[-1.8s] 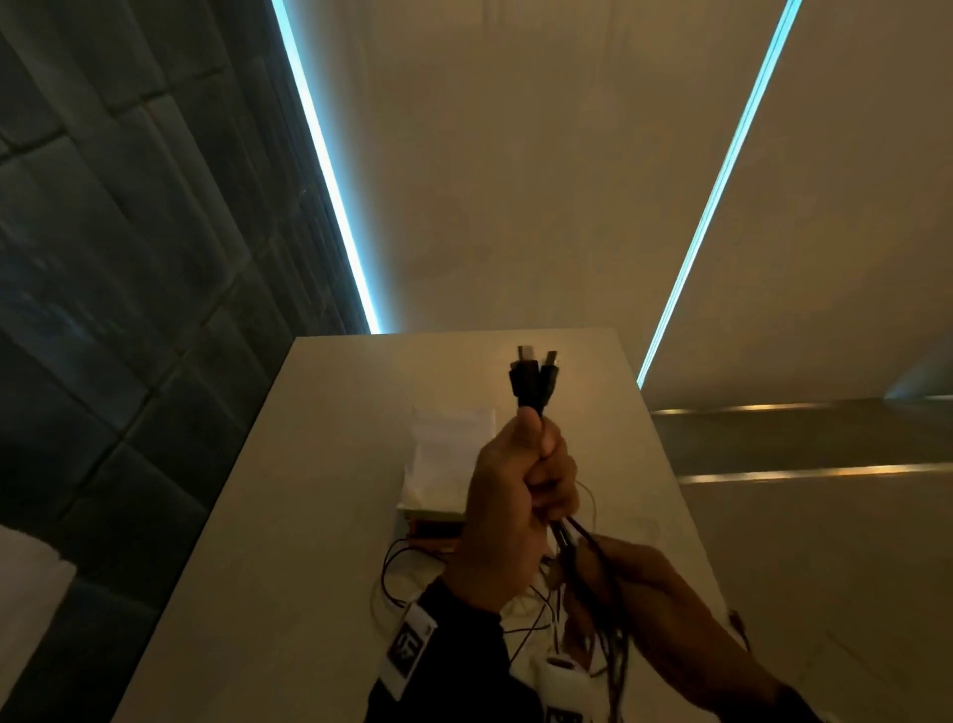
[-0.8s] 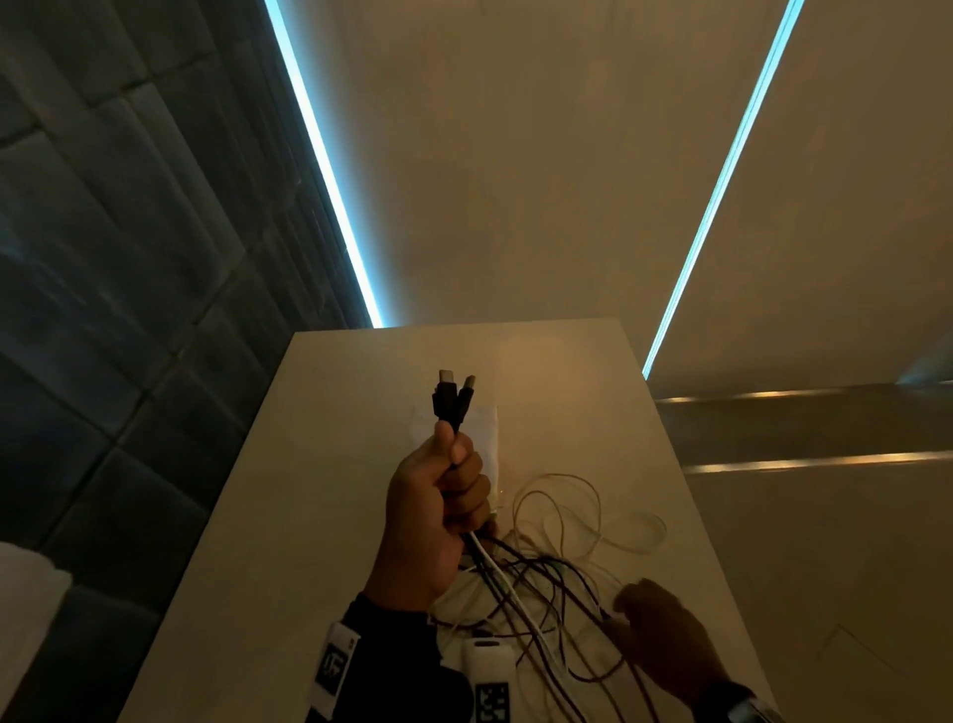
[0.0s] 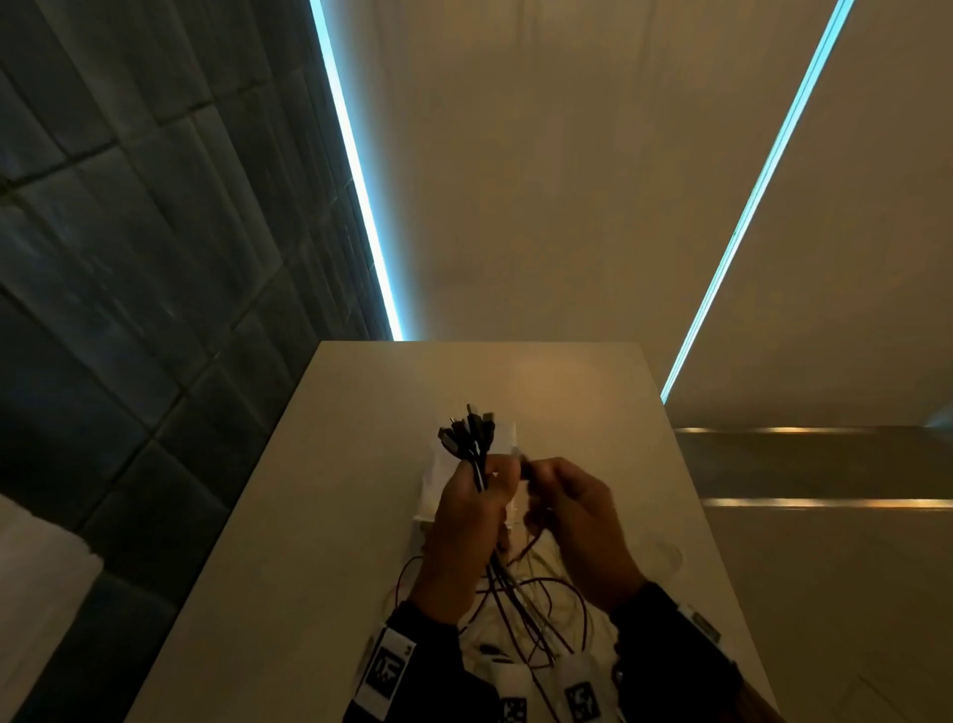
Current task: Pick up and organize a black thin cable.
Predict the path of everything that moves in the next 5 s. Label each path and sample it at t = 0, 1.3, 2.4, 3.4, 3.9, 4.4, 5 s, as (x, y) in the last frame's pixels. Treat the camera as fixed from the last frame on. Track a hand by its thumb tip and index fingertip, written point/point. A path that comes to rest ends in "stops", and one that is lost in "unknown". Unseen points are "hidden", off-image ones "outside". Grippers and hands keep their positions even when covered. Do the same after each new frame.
bundle of black and white cables: (494, 566) (416, 548) (400, 545) (402, 549) (387, 544) (376, 560) (410, 555)
black USB cable: (536, 559) (458, 554) (428, 522) (424, 531) (422, 529) (426, 539) (426, 524)
left hand: (511, 459)/(515, 471) (381, 441)/(399, 475) (350, 438)/(369, 472) (362, 446)/(396, 461) (351, 445)/(367, 478) (342, 450)/(359, 481) (362, 442)/(381, 472)
right hand: (537, 469)/(518, 477) (469, 542)/(472, 567) (460, 529)/(471, 558) (423, 502)/(423, 512) (458, 545)/(459, 568) (484, 541)/(484, 562) (436, 526)/(443, 553)

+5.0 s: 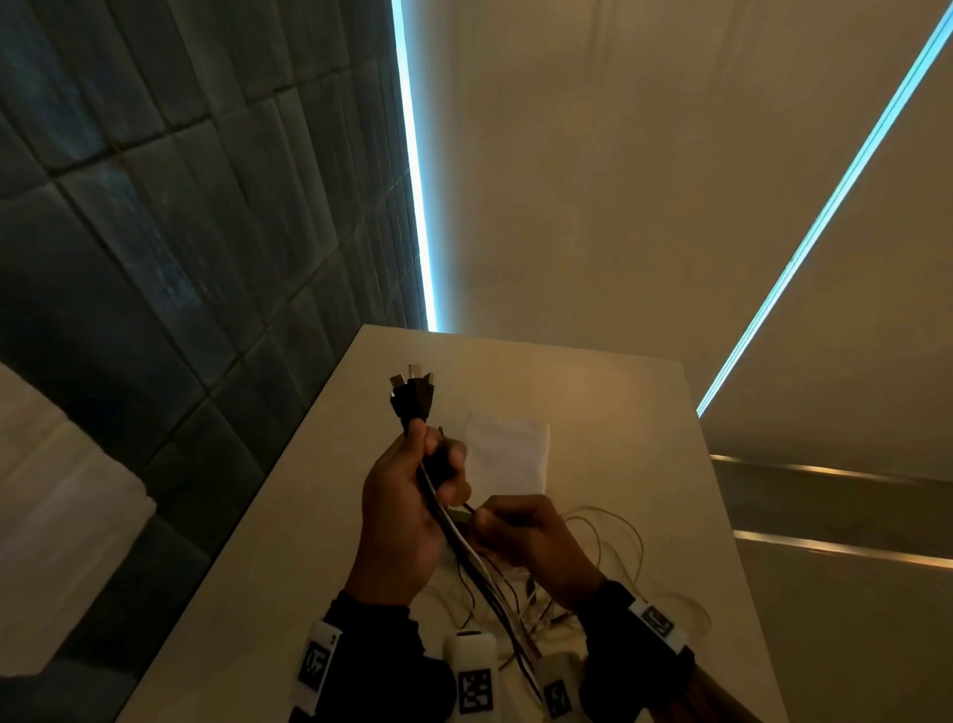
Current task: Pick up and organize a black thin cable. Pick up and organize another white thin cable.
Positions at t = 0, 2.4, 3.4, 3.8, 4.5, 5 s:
bundle of black and white cables: (453, 537) (537, 546) (568, 535) (567, 518) (463, 510) (467, 538)
black USB cable: (468, 510) (618, 571) (637, 582) (616, 553) (558, 594) hidden
thin black cable: (621, 627) (621, 627) (621, 627) (621, 627) (621, 627) (562, 618)
left hand: (415, 422)/(432, 454) (520, 428)/(530, 461) (547, 419)/(556, 458) (526, 396)/(533, 432) (428, 392)/(439, 423) (441, 419)/(452, 451)
right hand: (475, 514)/(480, 540) (756, 609)/(746, 608) (667, 680)/(653, 674) (675, 569)/(673, 634) unknown

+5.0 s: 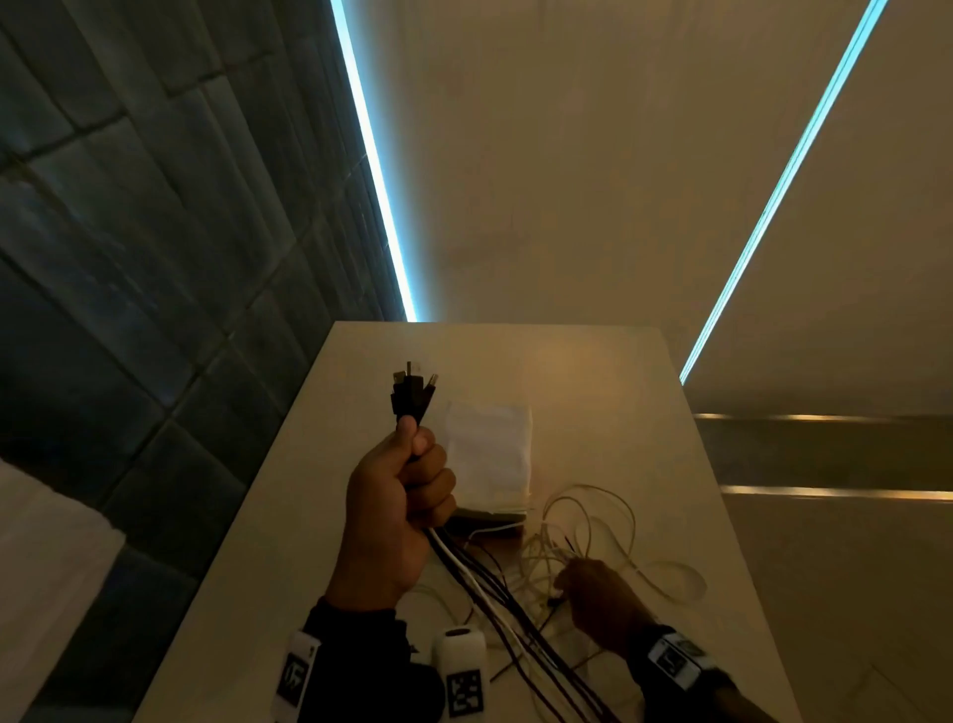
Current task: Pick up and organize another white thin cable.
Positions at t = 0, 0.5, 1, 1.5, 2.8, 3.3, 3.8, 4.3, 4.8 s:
bundle of black and white cables: (442, 543) (444, 540) (443, 550) (477, 565) (465, 545) (460, 524) (420, 532) (442, 541) (423, 533)
thin black cable: (551, 608) (556, 632) (557, 624) (538, 580) (540, 557) (482, 522) (484, 556) (565, 528) (466, 525)
left hand: (406, 421)/(417, 454) (409, 423)/(422, 455) (416, 433)/(430, 465) (485, 441)/(490, 442) (438, 430)/(471, 433) (412, 426)/(434, 450) (371, 423)/(384, 457) (423, 433)/(434, 469) (386, 426)/(391, 460)
right hand: (578, 598)/(557, 586) (571, 608)/(564, 606) (560, 572)/(541, 568) (495, 470)/(487, 467) (534, 449)/(523, 461) (486, 504)/(488, 527) (519, 547)/(521, 574) (472, 502)/(474, 513) (522, 525)/(529, 550)

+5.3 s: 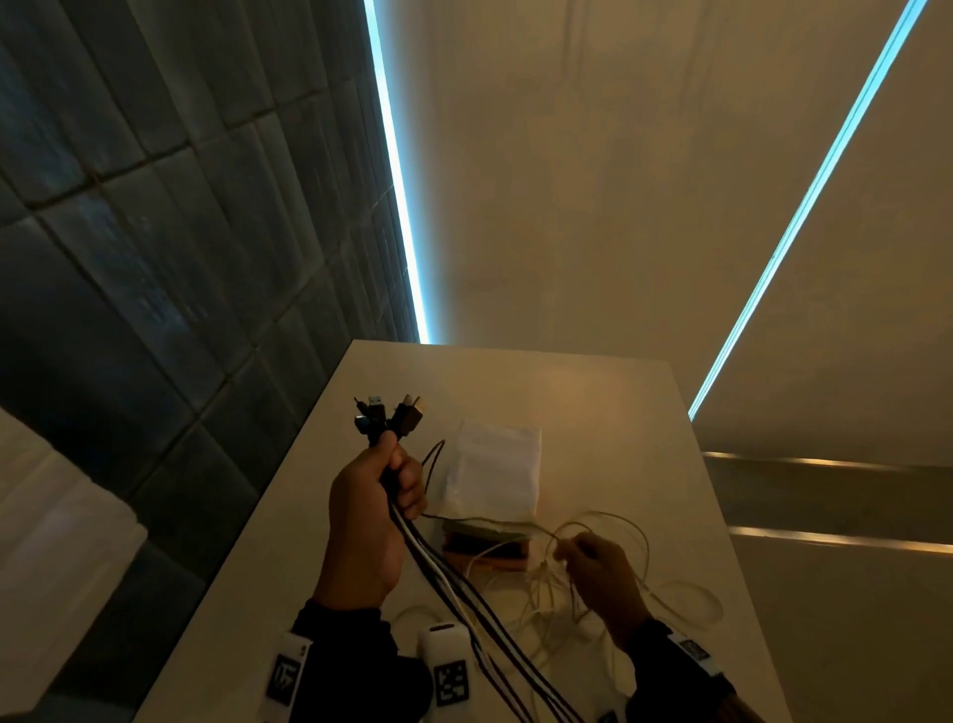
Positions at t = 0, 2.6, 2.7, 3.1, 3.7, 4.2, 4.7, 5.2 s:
bundle of black and white cables: (414, 540) (489, 573) (486, 575) (467, 577) (479, 582) (482, 567) (439, 558) (437, 574)
thin white cable: (566, 578) (566, 578) (566, 578) (582, 591) (546, 590) (545, 597) (571, 566) (534, 584)
left hand: (390, 434)/(395, 465) (479, 445)/(494, 470) (474, 450)/(491, 470) (454, 453)/(468, 496) (486, 457)/(510, 468) (457, 449)/(474, 488) (407, 444)/(418, 474) (414, 467)/(433, 485)

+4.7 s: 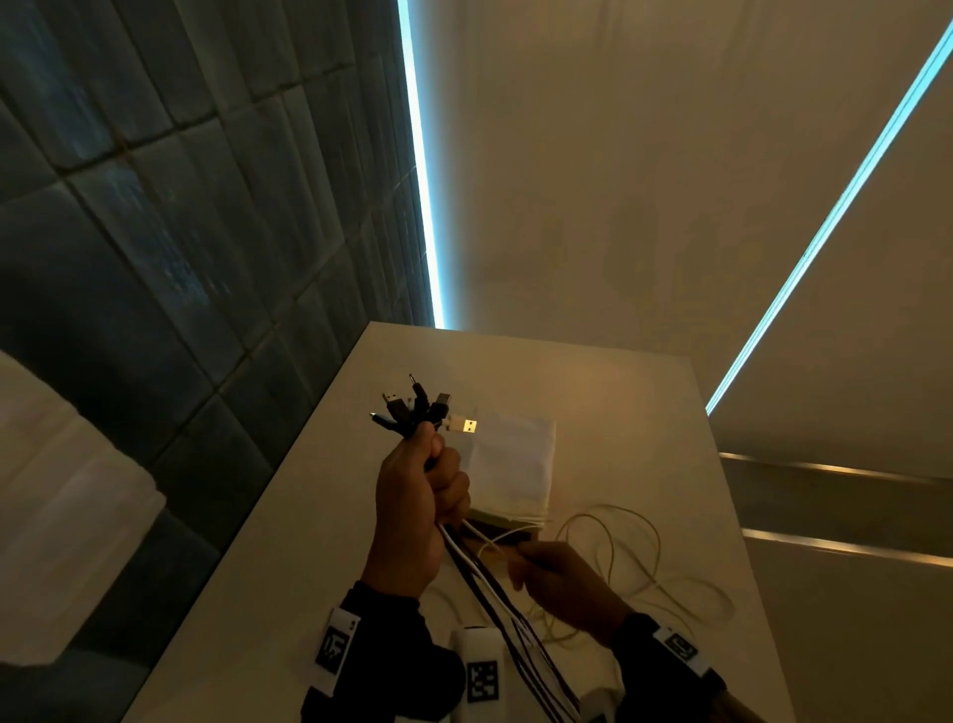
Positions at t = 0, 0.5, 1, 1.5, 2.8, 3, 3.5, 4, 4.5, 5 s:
bundle of black and white cables: (453, 543) (448, 558) (467, 543) (434, 544) (428, 542) (412, 540) (426, 542) (425, 530) (414, 541) (429, 553)
thin white cable: (588, 559) (549, 574) (593, 564) (590, 563) (591, 558) (575, 561) (532, 561) (519, 569) (523, 576) (515, 563)
left hand: (424, 427)/(435, 457) (430, 451)/(448, 470) (433, 427)/(446, 458) (397, 427)/(410, 461) (400, 431)/(409, 459) (380, 430)/(390, 456) (389, 434)/(404, 455) (377, 425)/(390, 446) (376, 428)/(388, 455) (396, 441)/(418, 465)
right hand: (508, 558)/(516, 588) (514, 473)/(513, 502) (479, 514)/(497, 552) (506, 552)/(520, 582) (508, 562)/(511, 587) (546, 602)/(544, 624) (499, 470)/(495, 490) (482, 544)/(488, 567) (524, 585)/(530, 608) (469, 472)/(469, 483)

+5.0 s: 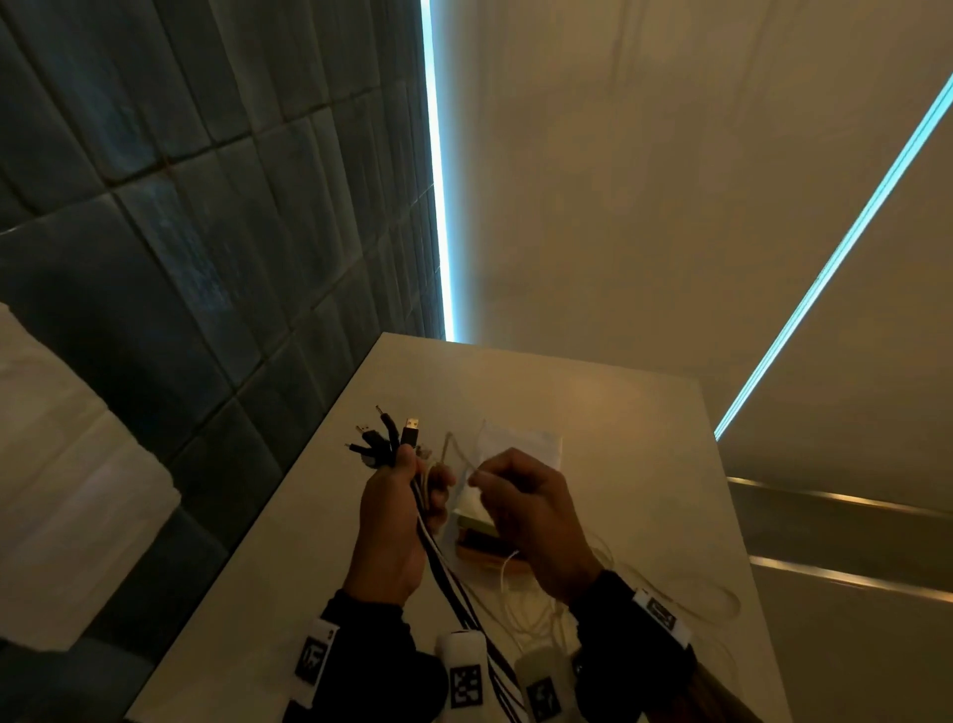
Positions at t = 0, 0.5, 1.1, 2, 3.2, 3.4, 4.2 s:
bundle of black and white cables: (435, 558) (442, 544) (415, 548) (430, 546) (434, 551) (422, 549) (406, 555)
thin white cable: (518, 569) (482, 548) (486, 563) (445, 514) (446, 486) (442, 497) (426, 491)
left hand: (407, 447)/(427, 470) (399, 435)/(412, 458) (380, 439)/(390, 466) (386, 437)/(398, 457) (393, 438)/(409, 462) (383, 439)/(392, 460) (376, 445)/(386, 463)
right hand: (476, 480)/(476, 490) (485, 555)/(485, 577) (514, 579)/(515, 597) (461, 539)/(450, 543) (448, 535)/(445, 542) (476, 544)/(474, 571) (491, 478)/(487, 491)

